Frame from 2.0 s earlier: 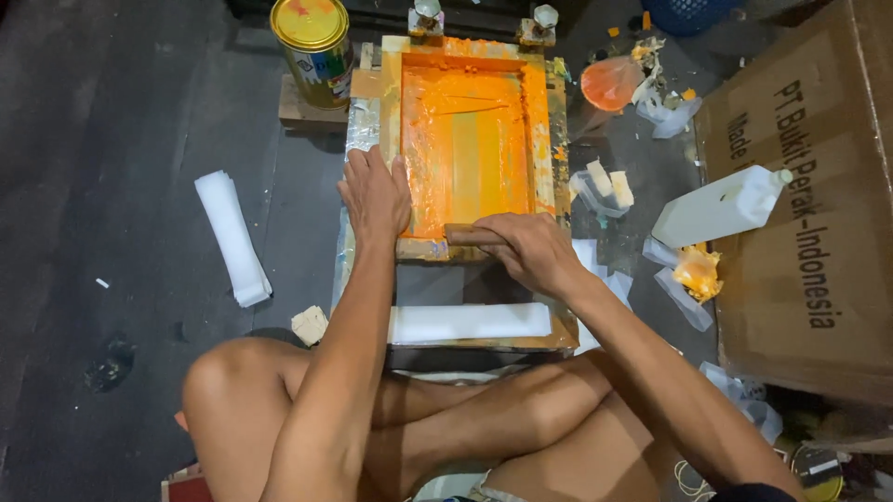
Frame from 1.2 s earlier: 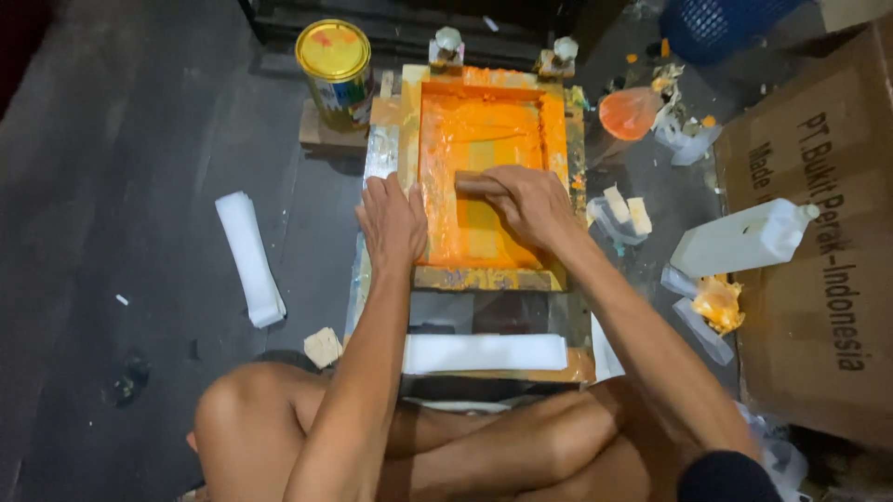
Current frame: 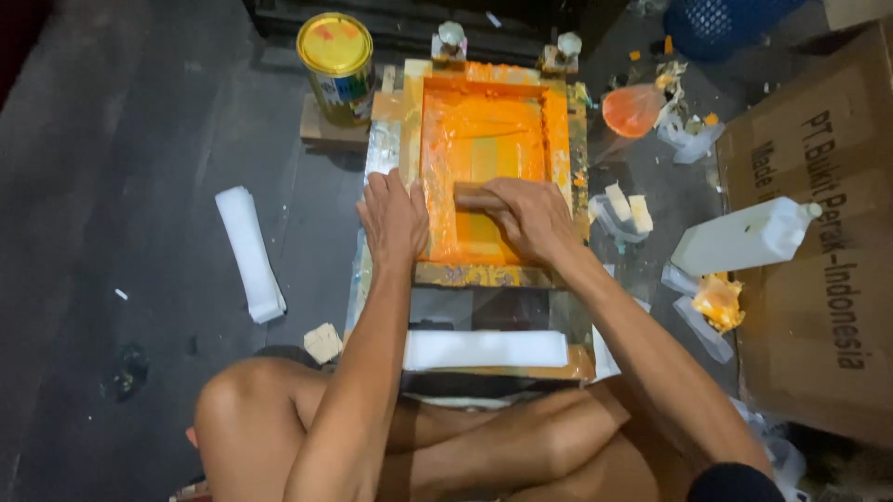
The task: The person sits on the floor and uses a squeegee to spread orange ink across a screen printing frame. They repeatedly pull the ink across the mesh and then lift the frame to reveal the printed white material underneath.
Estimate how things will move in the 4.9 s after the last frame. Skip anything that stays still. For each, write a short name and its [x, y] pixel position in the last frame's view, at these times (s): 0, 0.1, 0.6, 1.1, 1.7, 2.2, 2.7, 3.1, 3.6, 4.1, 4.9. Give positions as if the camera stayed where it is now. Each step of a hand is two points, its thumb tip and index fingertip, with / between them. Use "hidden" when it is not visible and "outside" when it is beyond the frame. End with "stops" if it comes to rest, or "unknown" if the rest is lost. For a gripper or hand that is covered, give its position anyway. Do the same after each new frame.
wooden squeegee: [483, 197] [485, 234] [491, 262] [486, 165] [492, 264] [492, 152] [492, 264] [491, 198] [482, 207] [489, 260] [488, 244]
right hand: [491, 202]/[476, 199] [494, 235]/[485, 234] [502, 271]/[495, 264] [493, 172]/[481, 162] [504, 268]/[496, 265] [501, 162]/[488, 145] [504, 270]/[496, 263] [511, 204]/[493, 201] [494, 213]/[480, 208] [503, 267]/[493, 262] [502, 245]/[493, 240]

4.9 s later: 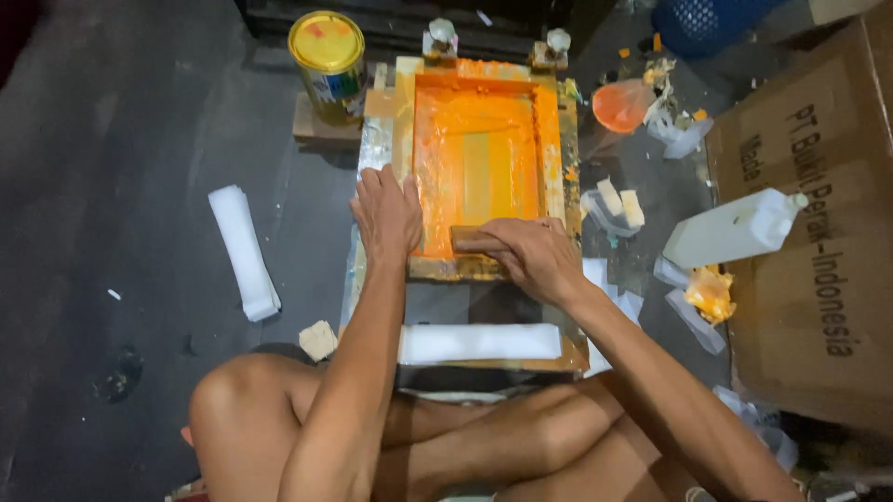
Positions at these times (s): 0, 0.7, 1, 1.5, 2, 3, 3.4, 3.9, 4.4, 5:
wooden squeegee: [481, 240] [557, 217] stops
screen printing frame with orange ink: [479, 167] [479, 167] [478, 171] [479, 173] [493, 128] [478, 166] stops
translucent white strip: hidden hidden hidden hidden [475, 243] [496, 316] [465, 271] [241, 234] [231, 231] [245, 249]
left hand: [412, 179]/[392, 173] [410, 178]/[394, 172] [412, 219]/[390, 204] [425, 280]/[390, 233] [425, 179]/[375, 148] [424, 277]/[384, 232] [385, 232]/[383, 241] [267, 275]/[295, 292] [244, 258]/[242, 258] [245, 281]/[251, 290]
right hand: [495, 241]/[486, 236] [537, 229]/[555, 215] [545, 237]/[582, 212] [559, 299]/[559, 285] [478, 314]/[471, 283] [573, 290]/[572, 266] [540, 268]/[537, 246] [316, 299]/[322, 267] [262, 273]/[266, 265] [273, 285]/[272, 290]

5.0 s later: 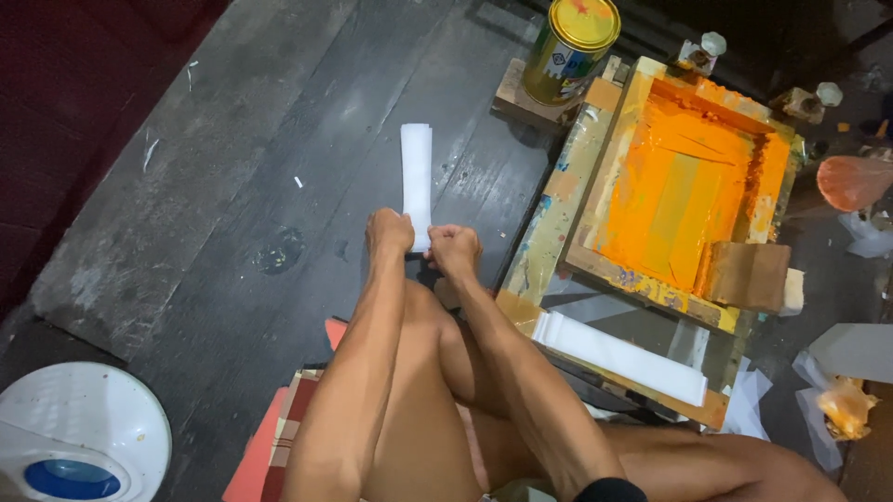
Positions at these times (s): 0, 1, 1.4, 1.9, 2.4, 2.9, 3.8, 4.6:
screen printing frame with orange ink: [685, 190] [685, 190] [685, 190] [685, 190] [688, 198] [727, 176] [789, 160] [803, 163]
translucent white strip: hidden [604, 349] [619, 355] [667, 317] [708, 338] [677, 349] [672, 262] [674, 260]
left hand: [403, 217]/[400, 226] [559, 325]/[561, 327] [600, 324]/[606, 327] [590, 279]/[594, 283] [584, 281]/[561, 237] [642, 235]/[612, 204] [705, 179]/[680, 151] [704, 177]/[676, 149]
right hand: [433, 231]/[429, 235] [611, 352]/[616, 337] [627, 356]/[631, 351] [739, 350]/[742, 326] [733, 334]/[711, 314] [690, 330]/[666, 337] [638, 305]/[651, 284] [646, 307]/[655, 289]

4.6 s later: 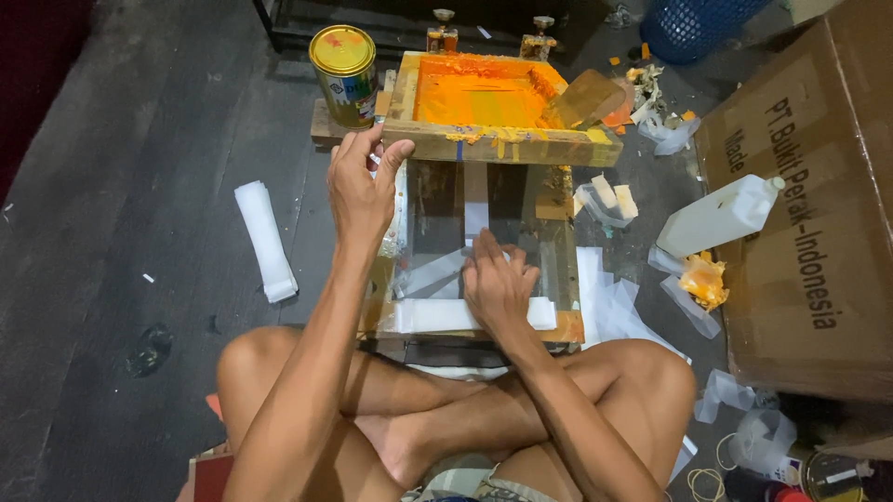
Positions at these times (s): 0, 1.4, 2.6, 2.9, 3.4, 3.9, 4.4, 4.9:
wooden squeegee: [585, 102] [497, 119] [478, 146] [472, 142] [480, 220] [471, 130] [477, 222] [476, 124]
screen printing frame with orange ink: [488, 103] [477, 158] stops
left hand: [408, 141]/[390, 126] [422, 175]/[400, 171] stops
right hand: [470, 261]/[475, 243] [499, 141]/[498, 142] [491, 168]/[474, 165] [479, 162]/[469, 157] [496, 235]/[484, 233] [476, 153]/[467, 146] [494, 237]/[483, 234] [485, 145]/[477, 131]

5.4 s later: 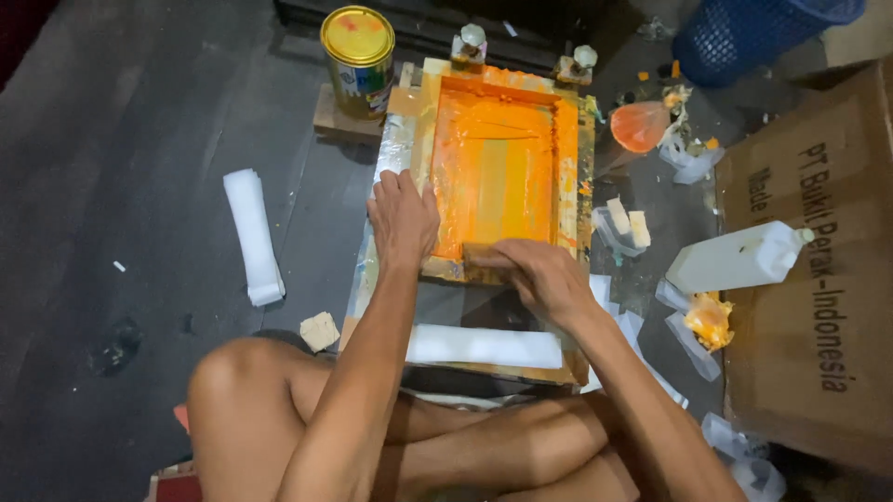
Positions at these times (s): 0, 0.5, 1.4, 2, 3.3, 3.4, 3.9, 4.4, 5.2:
wooden squeegee: [493, 257] [503, 189] [497, 262] [496, 163] [492, 176] [492, 205] [495, 258] [495, 149] [496, 249]
right hand: [505, 259]/[488, 258] [522, 197]/[502, 188] [505, 268]/[492, 264] [500, 172]/[490, 161] [498, 184]/[485, 174] [495, 210]/[482, 204] [505, 264]/[494, 257] [497, 159]/[487, 145] [504, 256]/[491, 245]

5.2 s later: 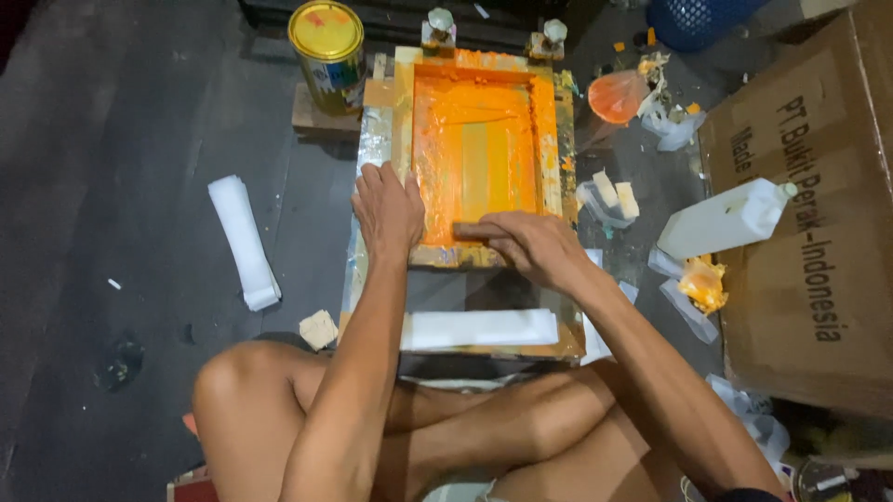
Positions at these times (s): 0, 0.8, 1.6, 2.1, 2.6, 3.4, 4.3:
wooden squeegee: [483, 231] [482, 231] [474, 131] [479, 238] [480, 214] [479, 240] [473, 140]
right hand: [491, 238]/[477, 228] [486, 236]/[473, 227] [482, 139]/[469, 126] [489, 241]/[475, 235] [484, 225]/[468, 215] [489, 245]/[476, 237] [478, 147]/[467, 137]

